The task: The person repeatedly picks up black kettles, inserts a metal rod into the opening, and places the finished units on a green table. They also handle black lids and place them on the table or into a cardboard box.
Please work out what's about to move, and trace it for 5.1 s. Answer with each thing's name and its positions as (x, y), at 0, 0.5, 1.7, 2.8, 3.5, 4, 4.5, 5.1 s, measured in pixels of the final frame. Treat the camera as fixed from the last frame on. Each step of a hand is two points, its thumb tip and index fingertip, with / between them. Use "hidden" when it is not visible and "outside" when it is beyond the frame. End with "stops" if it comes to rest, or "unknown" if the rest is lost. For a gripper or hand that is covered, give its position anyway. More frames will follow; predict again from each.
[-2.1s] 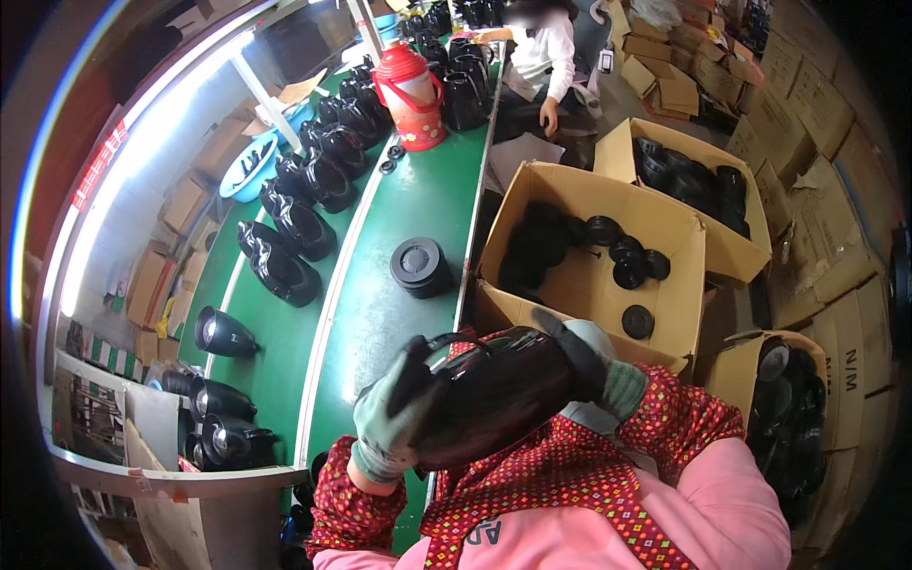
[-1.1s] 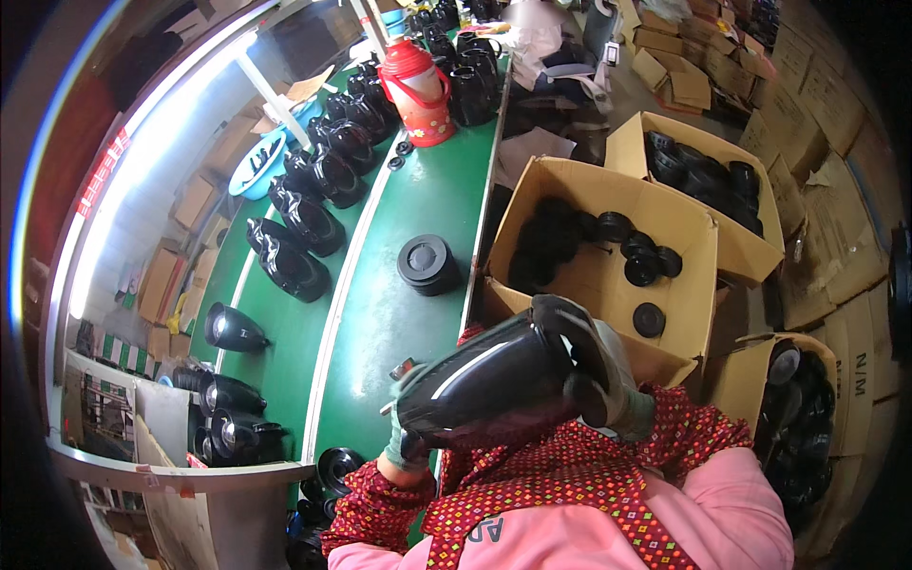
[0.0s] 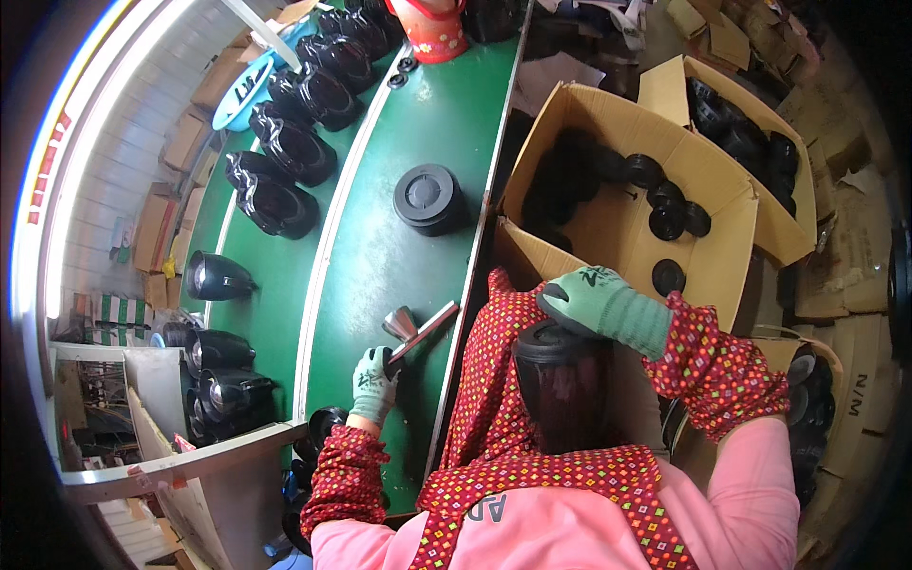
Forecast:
glossy black kettle: (566, 388) (573, 338) (573, 338) (573, 338) (573, 338) (573, 338) (555, 356) (348, 295)
metal T-handle wrench: (418, 336) (514, 210) (552, 237) (593, 246) (563, 273) (563, 244) (366, 333) (364, 325)
round black base lid: (556, 339) (567, 312) (569, 335) (598, 327) (546, 300) (598, 294) (556, 318) hidden
left hand: (396, 366)/(387, 356) (488, 337)/(488, 315) (504, 307)/(517, 265) (563, 332)/(576, 299) (648, 379)/(650, 343) (577, 345)/(574, 316) (406, 315)/(391, 280) (348, 364)/(336, 336)
right hand: (539, 301)/(550, 299) (532, 263)/(508, 246) (571, 325)/(562, 286) (536, 249)/(516, 257) (553, 302)/(538, 294) (563, 268)/(543, 244) (593, 375)/(571, 304) (443, 235)/(419, 244)

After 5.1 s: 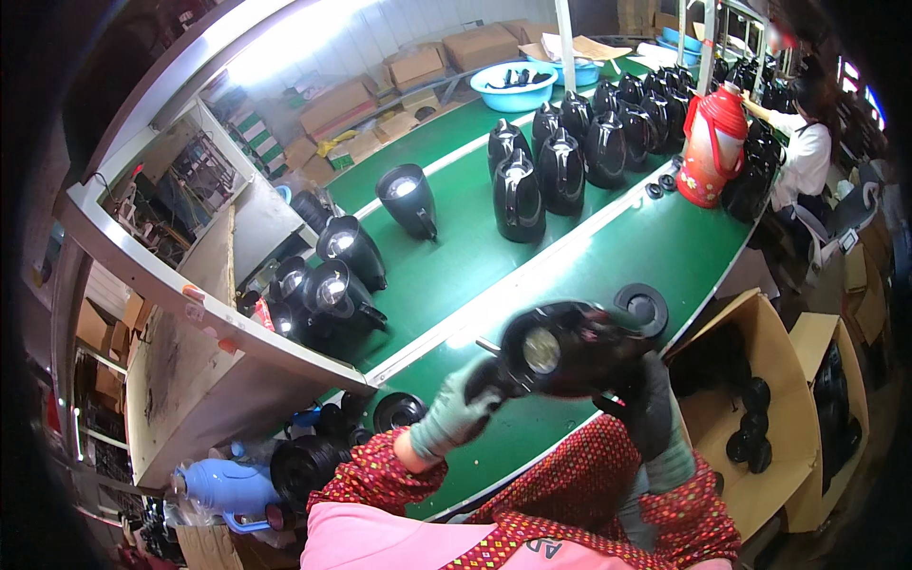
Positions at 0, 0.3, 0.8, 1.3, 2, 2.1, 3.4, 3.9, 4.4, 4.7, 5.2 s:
glossy black kettle: (570, 351) (470, 228) (475, 182) stops
glossy black kettle: (409, 202) (409, 202) (414, 192) (434, 223) (577, 452) (575, 453) (610, 469) (635, 505) (641, 492) (642, 503) (626, 505)
round black base lid: (640, 306) (640, 306) (640, 306) (640, 306) (640, 306) (640, 306) (690, 489) (707, 538) (702, 525) (707, 532) (693, 545)
left hand: (505, 392)/(514, 363) (464, 243)/(463, 247) (453, 189)/(418, 175) (438, 247)/(424, 223) (552, 466)/(578, 430) (556, 463)/(581, 432) (573, 472)/(592, 440) (573, 480)/(581, 429) (587, 485)/(606, 440) (587, 471)/(599, 424) (595, 442)/(614, 443)
right hand: (651, 360)/(622, 348) (576, 421)/(569, 408) (570, 431)/(562, 415) (565, 408)/(577, 372) (646, 453)/(598, 389) (633, 452)/(589, 392) (651, 523)/(694, 439) (685, 554)/(731, 462) (705, 492)/(693, 453) (708, 529)/(729, 465) outside/(707, 507)

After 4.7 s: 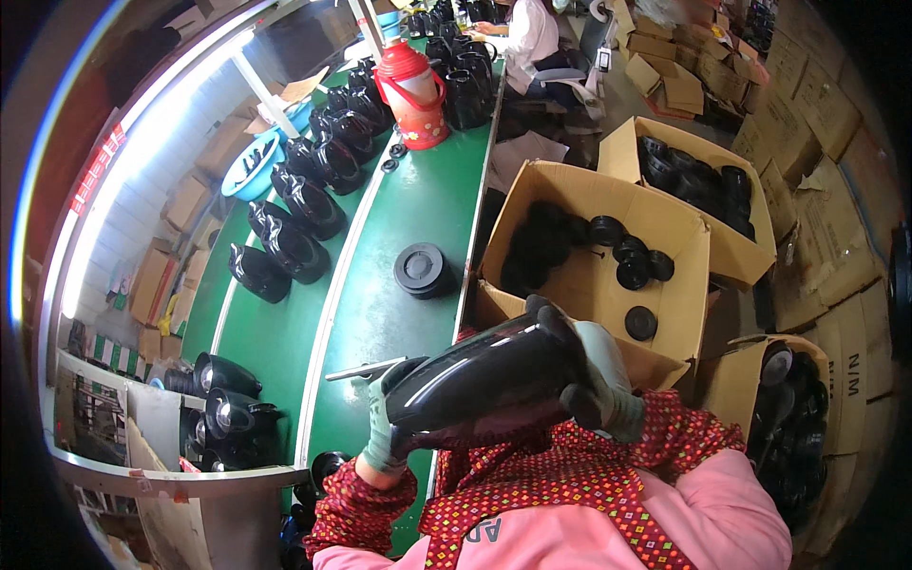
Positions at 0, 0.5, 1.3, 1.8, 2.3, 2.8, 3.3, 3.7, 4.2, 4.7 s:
glossy black kettle: (484, 385) (481, 396) (561, 396) (547, 357) stops
metal T-handle wrench: (366, 370) (366, 370) (377, 365) (428, 337) (478, 324) (537, 307) (539, 313) (536, 321) (533, 316) (553, 312)
round black base lid: (570, 359) (545, 380) (556, 342) (534, 349) (527, 342) (520, 335) (551, 350) (549, 360) (527, 355) (553, 344)
left hand: (434, 397)/(421, 360) (441, 374)/(466, 364) (376, 385)/(358, 343) (403, 378)/(405, 343) (578, 357)/(591, 316) (585, 376)/(594, 350) (486, 337)/(506, 351) (520, 350)/(519, 320) (525, 311)/(529, 309) (535, 340)/(533, 317)
right hand: (570, 356)/(543, 299) (541, 443)/(514, 344) (542, 360)/(521, 351) (520, 326)/(489, 301) (531, 316)/(514, 311) (527, 326)/(516, 330) (550, 349)/(551, 325) (549, 347)/(546, 316) (552, 344)/(548, 303) (530, 278)/(519, 278)

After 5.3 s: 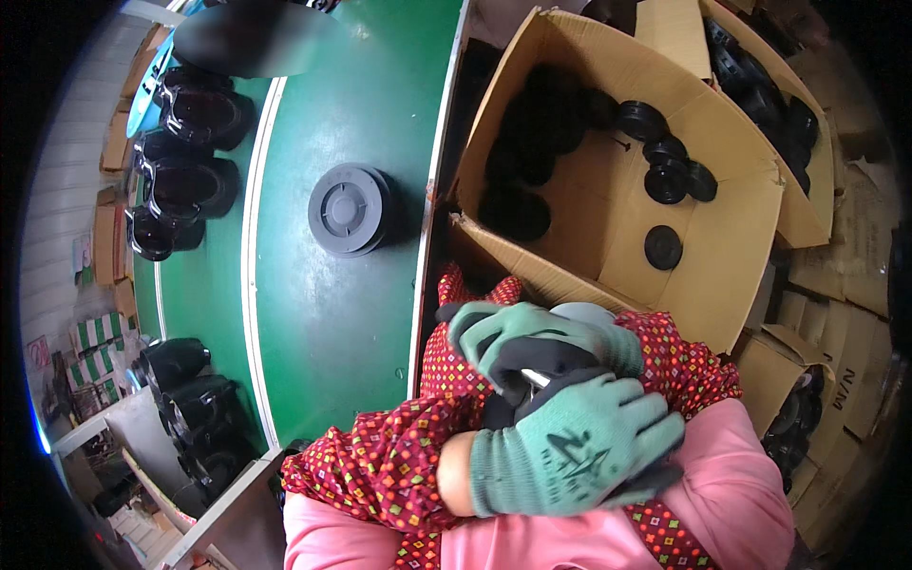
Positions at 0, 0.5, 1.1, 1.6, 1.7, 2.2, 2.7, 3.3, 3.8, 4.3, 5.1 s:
glossy black kettle: (502, 409) (502, 409) (538, 448) (333, 357) (262, 336) (189, 243) stops
glossy black kettle: (200, 408) (200, 408) (200, 408) (200, 408) (200, 408) (200, 408) (195, 396) (332, 421) (402, 430) (363, 400) (440, 468)
metal T-handle wrench: (536, 379) (550, 362) (345, 343) (358, 402) stops
round black base lid: (506, 403) (595, 403) (537, 395) hidden hidden hidden hidden hidden hidden hidden hidden
round black base lid: (345, 208) (345, 208) (345, 208) (345, 208) (345, 208) (345, 208) (345, 208) (345, 208) (345, 208) (340, 247) (572, 399)
left hand: (644, 476)/(665, 421) (585, 510)/(575, 486) (358, 334)/(341, 303) (333, 450)/(309, 417) (272, 402)/(267, 379) (191, 260)/(184, 272) (213, 391)/(192, 395) (312, 464)/(264, 449) (401, 432)/(403, 386) (400, 428)/(376, 376) (367, 472)/(329, 459)
right hand: (513, 377)/(483, 363) (543, 342)/(530, 320) (572, 444)/(549, 378) (409, 258)/(373, 267) (375, 282)/(360, 275) (403, 334)/(397, 331) (370, 388)/(362, 376) (368, 417)/(354, 356) (348, 419)/(318, 359) (348, 288)/(315, 204) (543, 351)/(493, 334)

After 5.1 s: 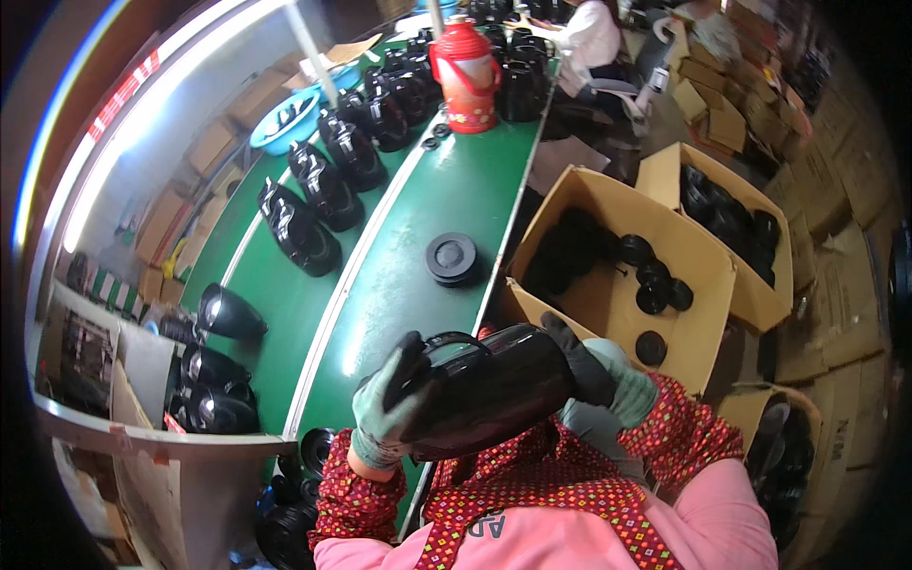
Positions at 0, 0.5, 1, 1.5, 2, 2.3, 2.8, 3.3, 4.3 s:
glossy black kettle: (484, 392) (511, 418) (502, 403) (496, 406) (517, 393) (570, 388) (560, 421) (553, 404) (553, 404)
metal T-handle wrench: (412, 378) (412, 378) (412, 378) (412, 378) (412, 378) (412, 378) (418, 380) (499, 304) hidden
round black base lid: (573, 363) (602, 387) (598, 386) (593, 393) (608, 375) (613, 329) (560, 366) (553, 355) (553, 355)
left hand: (429, 387)/(412, 358) (448, 399)/(438, 366) (451, 409)/(438, 363) (439, 386)/(449, 358) (441, 383)/(465, 359) (518, 443)/(505, 396) (398, 407)/(388, 393) (468, 338)/(465, 364) (594, 375)/(613, 338)
right hand: (555, 317)/(522, 332) (569, 313)/(517, 335) (583, 340)/(537, 329) (574, 371)/(542, 334) (592, 365)/(580, 325) (601, 325)/(577, 316) (535, 374)/(523, 362) (533, 334)/(508, 301) (563, 354)/(553, 331)

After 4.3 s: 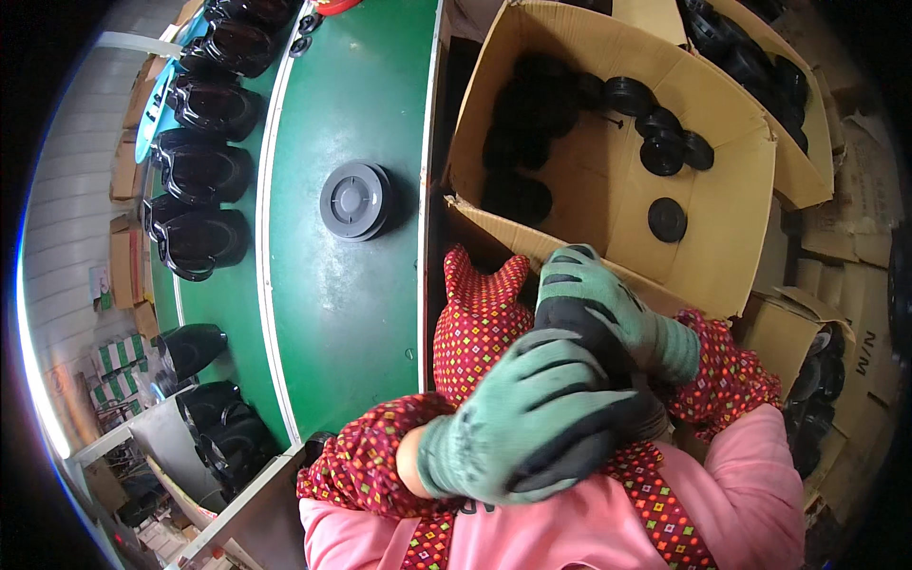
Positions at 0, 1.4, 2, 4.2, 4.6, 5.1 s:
glossy black kettle: (552, 407) (552, 407) (552, 407) (552, 407) (542, 393) (341, 313)
metal T-handle wrench: hidden (479, 274) (345, 362) (358, 341) (318, 392) (234, 450)
round black base lid: (536, 391) (536, 391) (536, 391) (536, 391) (521, 368) hidden
left hand: (588, 460)/(629, 392) (441, 286)/(444, 274) (352, 388)/(344, 375) (513, 380)/(532, 332) (377, 347)/(347, 313) (336, 430)/(312, 397)
right hand: (555, 342)/(534, 307) (568, 418)/(535, 334) (525, 397)/(462, 343) (570, 330)/(534, 277) (576, 423)/(546, 349) (386, 236)/(366, 242)

